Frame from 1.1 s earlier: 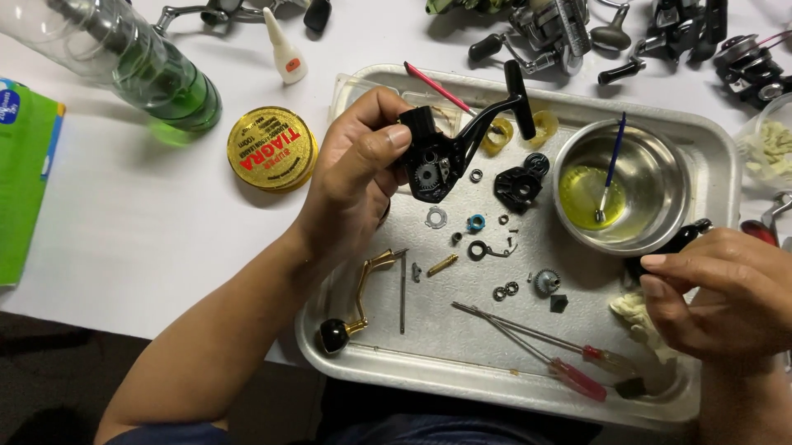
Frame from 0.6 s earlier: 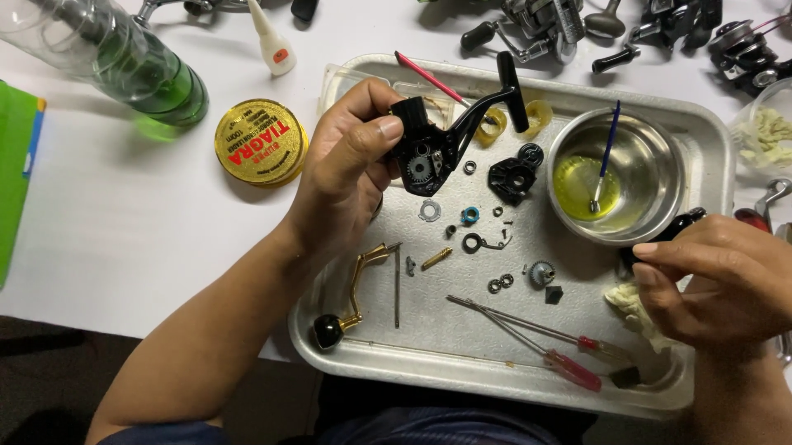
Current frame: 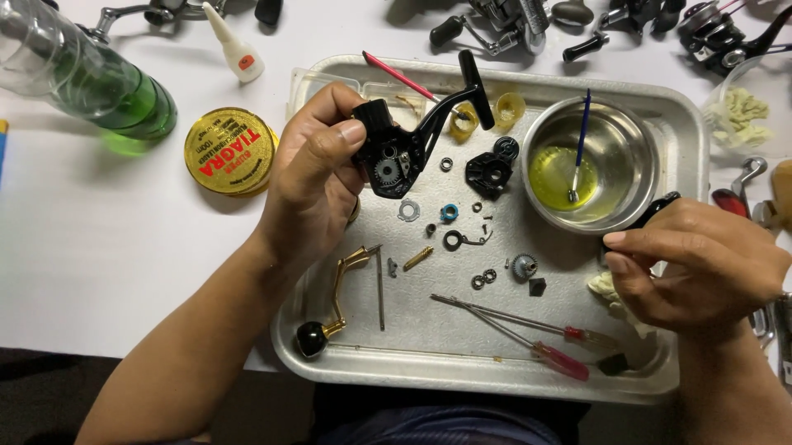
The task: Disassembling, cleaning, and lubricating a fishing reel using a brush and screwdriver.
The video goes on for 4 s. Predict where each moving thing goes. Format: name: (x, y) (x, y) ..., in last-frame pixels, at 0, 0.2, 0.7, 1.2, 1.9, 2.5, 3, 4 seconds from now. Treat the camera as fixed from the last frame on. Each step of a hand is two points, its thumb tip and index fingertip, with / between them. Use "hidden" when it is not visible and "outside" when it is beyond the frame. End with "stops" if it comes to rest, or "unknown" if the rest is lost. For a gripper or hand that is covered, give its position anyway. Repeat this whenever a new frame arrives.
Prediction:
black fishing reel body: (400, 151) (399, 154) (402, 152) (406, 156) (410, 159) (423, 167) (420, 342) (451, 338)
left hand: (357, 128)/(363, 131) (357, 130)/(365, 132) (360, 133)/(368, 128) (364, 136)/(371, 134) (369, 138)/(376, 141) (375, 160)/(401, 123) (396, 347)/(406, 319) (435, 337)/(446, 301)
right hand: (611, 241)/(614, 233) (611, 241)/(614, 236) (607, 243)/(612, 235) (604, 246)/(608, 239) (606, 244)/(611, 238) (602, 244)/(604, 239) (587, 248)/(592, 244) (524, 265)/(524, 256)

